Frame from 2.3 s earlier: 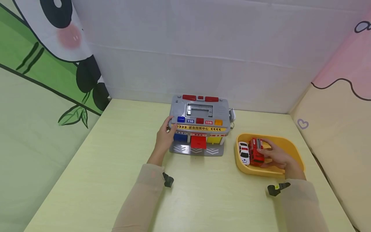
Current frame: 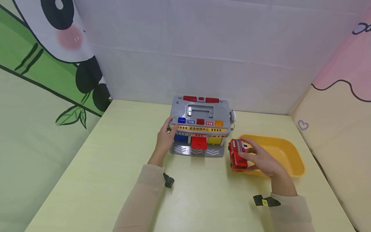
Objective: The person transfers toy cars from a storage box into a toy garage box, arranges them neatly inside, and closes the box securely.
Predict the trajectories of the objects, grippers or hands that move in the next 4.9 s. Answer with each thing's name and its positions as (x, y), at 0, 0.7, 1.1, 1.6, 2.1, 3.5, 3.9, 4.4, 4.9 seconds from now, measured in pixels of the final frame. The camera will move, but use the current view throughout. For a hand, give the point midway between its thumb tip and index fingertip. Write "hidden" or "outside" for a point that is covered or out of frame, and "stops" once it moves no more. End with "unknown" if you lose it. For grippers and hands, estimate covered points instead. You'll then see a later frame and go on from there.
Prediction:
red toy fire truck: (238, 155) (223, 160) (218, 161) (211, 161) (204, 162) (198, 157) (198, 155) (198, 154) (198, 151)
right hand: (234, 146) (219, 151) (213, 152) (207, 151) (200, 150) (195, 145) (196, 145) (199, 143) (198, 149)

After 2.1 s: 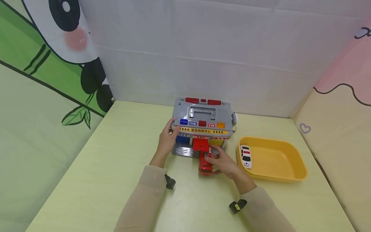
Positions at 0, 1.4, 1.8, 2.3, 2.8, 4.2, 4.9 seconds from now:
red toy fire truck: (205, 163) (199, 159) (200, 157) (200, 156) (200, 153) hidden hidden
right hand: (202, 151) (197, 147) (198, 146) (200, 144) (199, 150) (207, 142) (201, 142)

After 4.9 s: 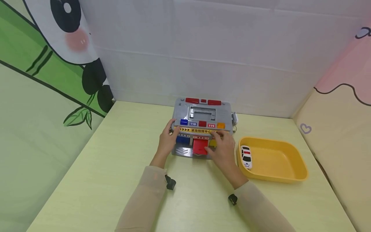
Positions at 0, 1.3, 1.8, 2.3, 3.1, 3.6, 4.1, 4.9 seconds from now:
right hand: (202, 140) (201, 135) (201, 134) (201, 138) (208, 143) (214, 144) (220, 146) (230, 146)

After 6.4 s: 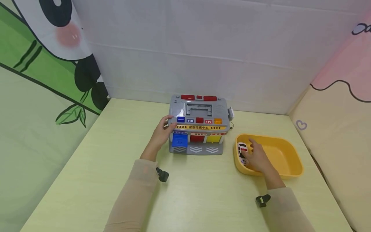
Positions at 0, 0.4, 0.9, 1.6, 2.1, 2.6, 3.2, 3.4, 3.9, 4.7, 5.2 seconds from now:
white toy police car: (242, 153) (243, 154) (243, 153) (244, 154) (245, 152) (246, 150) (244, 150) (243, 151) (233, 153) (215, 158) (206, 159)
right hand: (239, 145) (237, 148) (235, 150) (238, 150) (240, 147) (241, 143) (240, 143) (238, 143) (229, 146) (212, 149) (203, 150)

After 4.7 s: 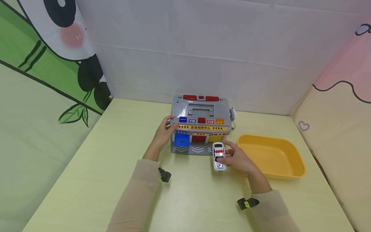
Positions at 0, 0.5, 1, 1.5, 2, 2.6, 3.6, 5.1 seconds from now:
white toy police car: (219, 157) (209, 157) (200, 158) (193, 157) (186, 156) (182, 156) (182, 154) hidden
right hand: (214, 149) (204, 150) (195, 150) (188, 150) (182, 148) stops

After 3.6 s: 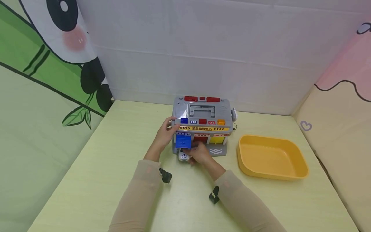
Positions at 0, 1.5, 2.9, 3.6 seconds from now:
right hand: (182, 147) (183, 149) (185, 143) (188, 136)

